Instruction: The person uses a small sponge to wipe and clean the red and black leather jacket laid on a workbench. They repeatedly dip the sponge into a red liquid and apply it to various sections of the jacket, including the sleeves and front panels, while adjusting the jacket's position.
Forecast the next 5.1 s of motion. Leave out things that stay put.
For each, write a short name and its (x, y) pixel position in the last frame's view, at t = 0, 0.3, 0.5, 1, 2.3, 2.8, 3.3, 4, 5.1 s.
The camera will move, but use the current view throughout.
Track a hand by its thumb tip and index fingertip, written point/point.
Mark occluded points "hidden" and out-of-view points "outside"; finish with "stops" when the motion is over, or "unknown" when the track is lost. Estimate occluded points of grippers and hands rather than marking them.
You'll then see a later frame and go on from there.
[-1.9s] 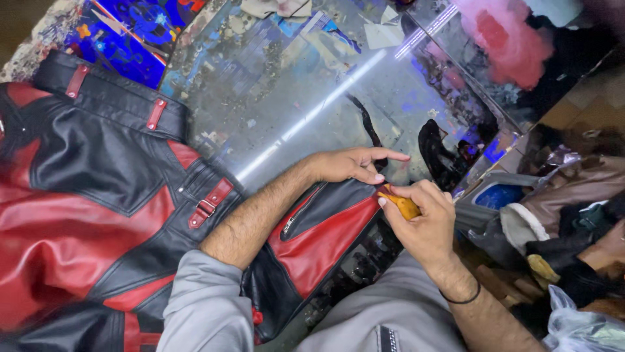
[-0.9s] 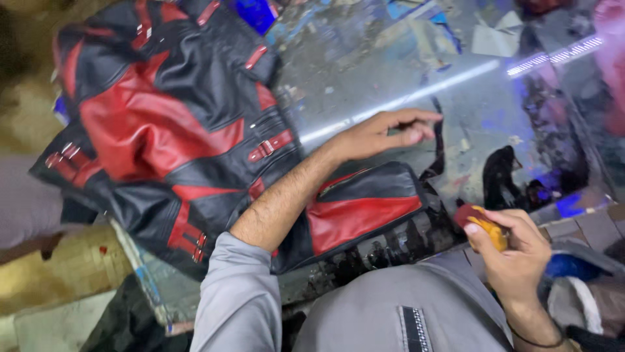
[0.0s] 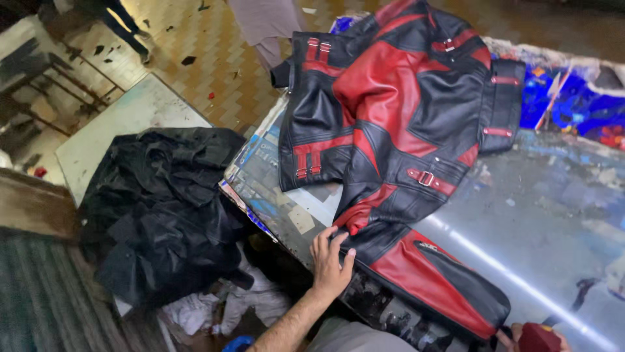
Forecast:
red and black leather jacket: (400, 147) (369, 143) (366, 147) (383, 156) (362, 110) (376, 115) (374, 126) (370, 128) (349, 135)
small red-stained yellow sponge: (537, 339) hidden hidden hidden (496, 309) (482, 343) (493, 349) (488, 324) hidden
left hand: (351, 252)/(344, 234) (346, 235)/(332, 213) (349, 237)/(337, 215) (352, 236)/(335, 214) (375, 182)/(372, 164) (487, 172)/(482, 121) (463, 136)/(453, 115) (456, 117)/(441, 118) (264, 115)/(280, 102)
right hand: (562, 321)/(537, 321) (527, 283)/(505, 285) (515, 277)/(495, 279) (520, 291)/(505, 292) (502, 320)/(507, 302) (488, 334)/(499, 322) outside/(505, 343) (486, 325)/(494, 312) outside

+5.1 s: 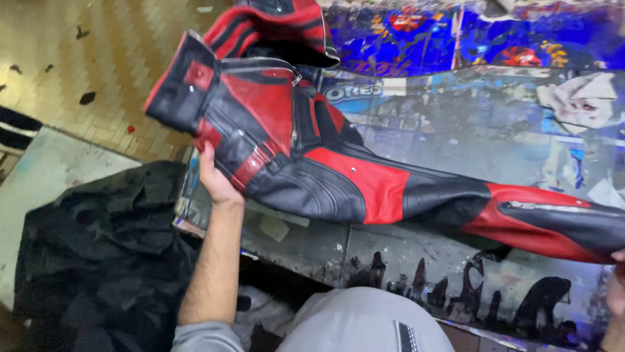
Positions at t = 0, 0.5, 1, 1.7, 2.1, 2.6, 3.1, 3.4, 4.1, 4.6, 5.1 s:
red and black leather jacket: (298, 142) (285, 162) (285, 173) (276, 150) (280, 153) (279, 161) (281, 162) (286, 161) (290, 153) (293, 152) (300, 150)
small red-stained yellow sponge: hidden hidden (569, 218) outside (573, 218) (572, 234) (560, 269) (531, 222) (575, 291) (550, 297) (536, 296)
left hand: (206, 146)/(219, 127) (231, 216)/(236, 207) (251, 213)/(233, 205) (365, 218)/(362, 203) (365, 234)/(368, 217) (354, 237)/(356, 235) (393, 235)/(398, 225) (405, 250)/(405, 214) (406, 250)/(408, 224) (435, 246)/(433, 238) (438, 239)/(448, 236)

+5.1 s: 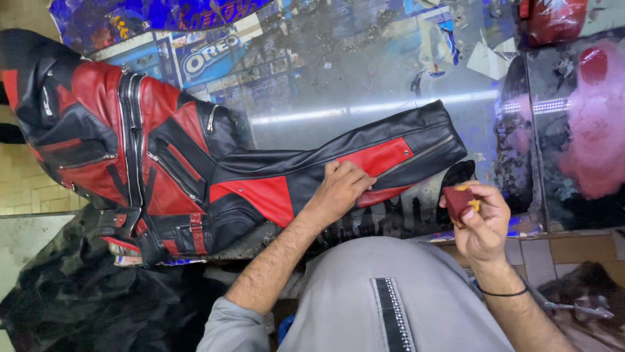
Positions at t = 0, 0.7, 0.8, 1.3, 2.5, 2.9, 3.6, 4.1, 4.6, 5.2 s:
red and black leather jacket: (186, 171) (181, 171) (171, 174) (196, 163) (177, 170) (191, 172) (193, 176) (185, 179) (182, 182) (181, 174)
small red-stained yellow sponge: (461, 203) (457, 208) (453, 201) hidden (335, 211) (337, 214) (478, 207) (473, 219) (467, 220) (459, 218)
left hand: (364, 188)/(372, 181) (365, 188)/(367, 185) (366, 189)/(371, 185) (396, 190)/(405, 182) (396, 175)/(399, 172) (407, 161)/(413, 154) (379, 181)/(388, 173) (391, 188)/(390, 175) (382, 193)/(387, 178) (379, 190)/(384, 176)
right hand: (469, 212)/(470, 192) (464, 217)/(467, 198) (453, 209)/(454, 192) (384, 170)/(382, 156) (334, 224)/(326, 208) (337, 230)/(331, 213) (492, 220)/(482, 201) (490, 232)/(477, 209) (484, 234)/(472, 211) (478, 230)/(463, 210)

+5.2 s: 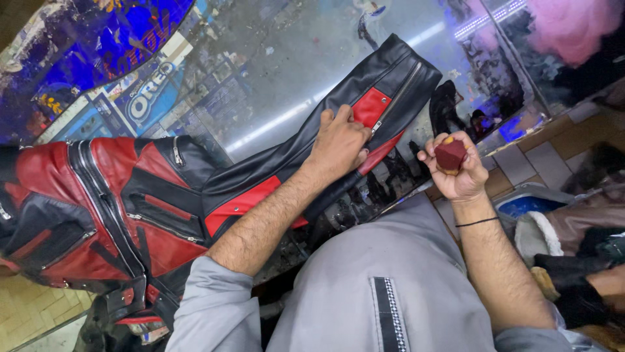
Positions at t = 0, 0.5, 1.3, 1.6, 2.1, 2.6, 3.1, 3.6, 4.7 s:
red and black leather jacket: (166, 210) (180, 192) (183, 193) (183, 193) (183, 193) (183, 193) (178, 199) (180, 211) (168, 254)
small red-stained yellow sponge: (450, 155) (440, 144) outside outside (547, 40) (534, 71) (411, 173) (424, 134) (382, 215)
left hand: (364, 156)/(363, 140) (340, 158)/(334, 143) (296, 184)/(273, 174) (291, 187)/(269, 177) (295, 187)/(275, 175) (317, 162)/(305, 145) (360, 110)/(368, 89) (358, 148)/(385, 121) (347, 215)/(344, 178)
right hand: (472, 161)/(452, 147) (456, 144)/(451, 121) outside outside (545, 52)/(547, 35) (527, 78)/(543, 58) (431, 174)/(421, 148) (440, 144)/(439, 117) (378, 215)/(390, 211)

